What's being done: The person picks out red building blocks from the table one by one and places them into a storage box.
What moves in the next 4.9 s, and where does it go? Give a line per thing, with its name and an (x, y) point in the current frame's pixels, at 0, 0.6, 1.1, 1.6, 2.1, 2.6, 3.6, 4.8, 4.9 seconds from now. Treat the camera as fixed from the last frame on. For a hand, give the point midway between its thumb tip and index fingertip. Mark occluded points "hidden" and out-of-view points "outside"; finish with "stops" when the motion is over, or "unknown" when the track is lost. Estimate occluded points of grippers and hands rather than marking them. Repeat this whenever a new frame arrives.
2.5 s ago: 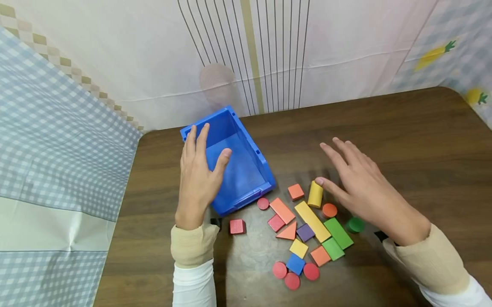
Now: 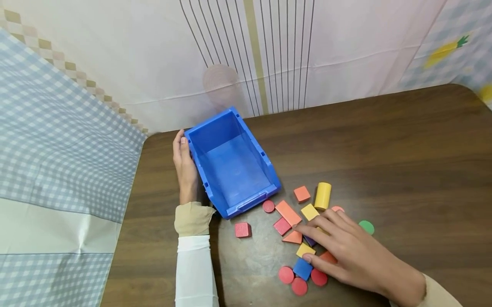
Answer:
left hand: (185, 134) (188, 139) (191, 139) (197, 139) stops
right hand: (302, 245) (310, 250) (316, 249) (315, 255) (313, 263) (314, 279) (319, 271) (316, 266) (316, 265)

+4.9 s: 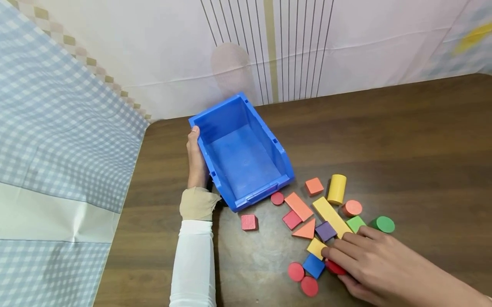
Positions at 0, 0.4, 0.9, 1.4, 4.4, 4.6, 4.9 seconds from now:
short red cylinder block: (334, 268) (331, 266) (326, 262) (323, 258) (297, 235) (296, 233) (295, 228)
right hand: (335, 264) (329, 260) (326, 256) (325, 252) (303, 231) (305, 229) (301, 225)

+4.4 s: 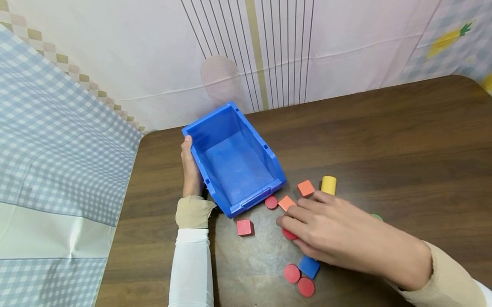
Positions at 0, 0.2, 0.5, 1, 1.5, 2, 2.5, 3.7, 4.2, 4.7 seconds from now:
short red cylinder block: (289, 235) (288, 233) (287, 228) (282, 218) (279, 210) (277, 207) (274, 203) (267, 188) (264, 184) (259, 178)
right hand: (295, 231) (296, 229) (293, 225) (284, 215) (282, 211) (281, 207) (280, 203) (271, 190) (267, 185) (264, 179)

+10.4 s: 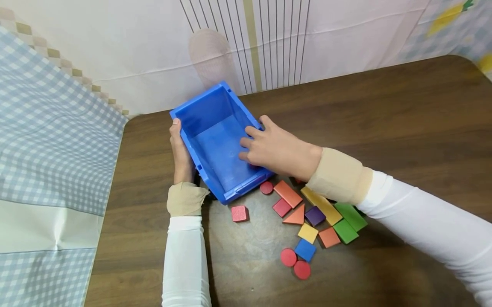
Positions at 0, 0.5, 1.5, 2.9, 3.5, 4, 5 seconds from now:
right hand: (253, 159) (257, 161) (262, 166) (256, 174) (249, 177) (244, 185) (238, 201)

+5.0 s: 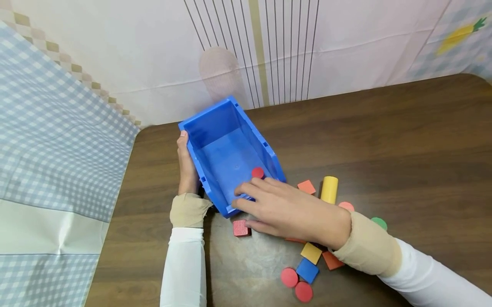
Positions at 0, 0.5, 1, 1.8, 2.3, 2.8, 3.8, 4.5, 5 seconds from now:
right hand: (240, 214) (238, 221) (239, 230) (245, 235) stops

